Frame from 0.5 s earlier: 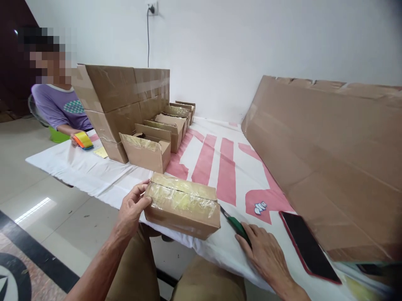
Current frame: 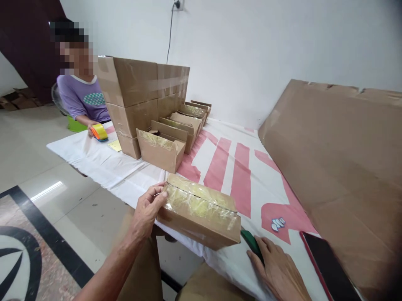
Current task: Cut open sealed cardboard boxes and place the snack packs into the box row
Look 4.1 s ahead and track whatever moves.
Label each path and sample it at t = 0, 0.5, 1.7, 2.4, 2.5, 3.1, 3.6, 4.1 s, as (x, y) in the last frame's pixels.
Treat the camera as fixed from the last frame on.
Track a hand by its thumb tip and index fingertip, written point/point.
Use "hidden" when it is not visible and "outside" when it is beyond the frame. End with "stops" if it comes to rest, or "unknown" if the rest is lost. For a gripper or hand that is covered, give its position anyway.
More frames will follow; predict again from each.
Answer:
green utility knife: (251, 243) (231, 197) (290, 223) (260, 257) stops
left hand: (166, 191)/(167, 193) (164, 190)/(167, 196) (163, 190)/(165, 197) (165, 209)/(161, 212) (164, 211)/(160, 214) (159, 222)/(158, 222) stops
right hand: (253, 246)/(251, 238) (236, 201)/(229, 205) (287, 223)/(282, 222) (237, 210)/(233, 196) (221, 207)/(216, 194) (216, 181)/(215, 180) (210, 204)/(212, 211) (250, 229)/(245, 230)

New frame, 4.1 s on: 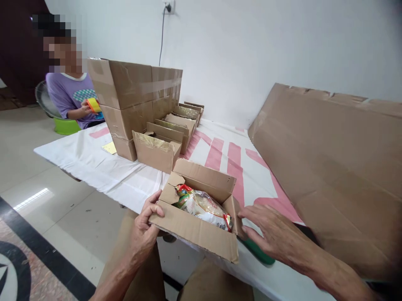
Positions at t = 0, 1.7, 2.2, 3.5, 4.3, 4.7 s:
small taped cardboard box: (200, 211) (209, 177) stops
red and clear rice cracker pack: (202, 208) hidden (193, 222) (207, 249) (145, 171) (151, 164)
left hand: (162, 221)/(161, 219) (181, 195)/(172, 173) (119, 228)/(171, 196) (157, 245)/(164, 199) (131, 186)/(124, 174) (150, 186)/(146, 171)

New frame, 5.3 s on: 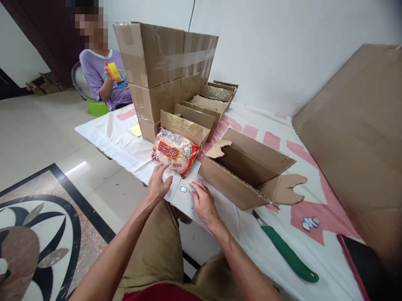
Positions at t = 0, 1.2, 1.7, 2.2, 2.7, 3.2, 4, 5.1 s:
red and clear rice cracker pack: (175, 151) (175, 151) (175, 151) (175, 151) (175, 150) (178, 150) (182, 148) (187, 143)
small white label: (183, 189) (367, 264) (326, 252) (321, 244) stops
left hand: (171, 177)/(171, 165) (174, 195)/(174, 190) (174, 196)/(173, 190) (173, 187)/(175, 180) (174, 170)/(161, 153) (178, 166)/(162, 151) (185, 162)/(169, 145) (190, 157)/(175, 141)
right hand: (194, 191)/(187, 183) (363, 266)/(347, 258) (338, 264)/(316, 245) (272, 249)/(263, 238) (186, 172)/(185, 169) (191, 175)/(191, 165) (192, 181)/(192, 170) (191, 182)/(191, 171)

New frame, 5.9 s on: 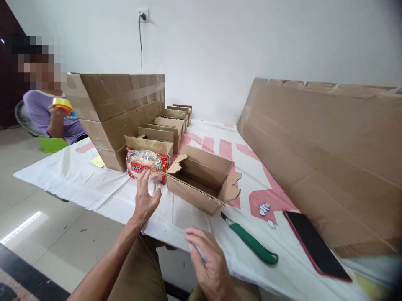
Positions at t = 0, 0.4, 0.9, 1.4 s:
small taped cardboard box: (200, 181) (204, 183) (179, 221) (133, 186)
left hand: (157, 187)/(149, 169) (178, 183)/(168, 166) (140, 234)/(130, 212) (105, 198)/(84, 188)
right hand: (194, 243)/(185, 238) (219, 212)/(227, 199) (204, 264)/(213, 242) (161, 211)/(162, 192)

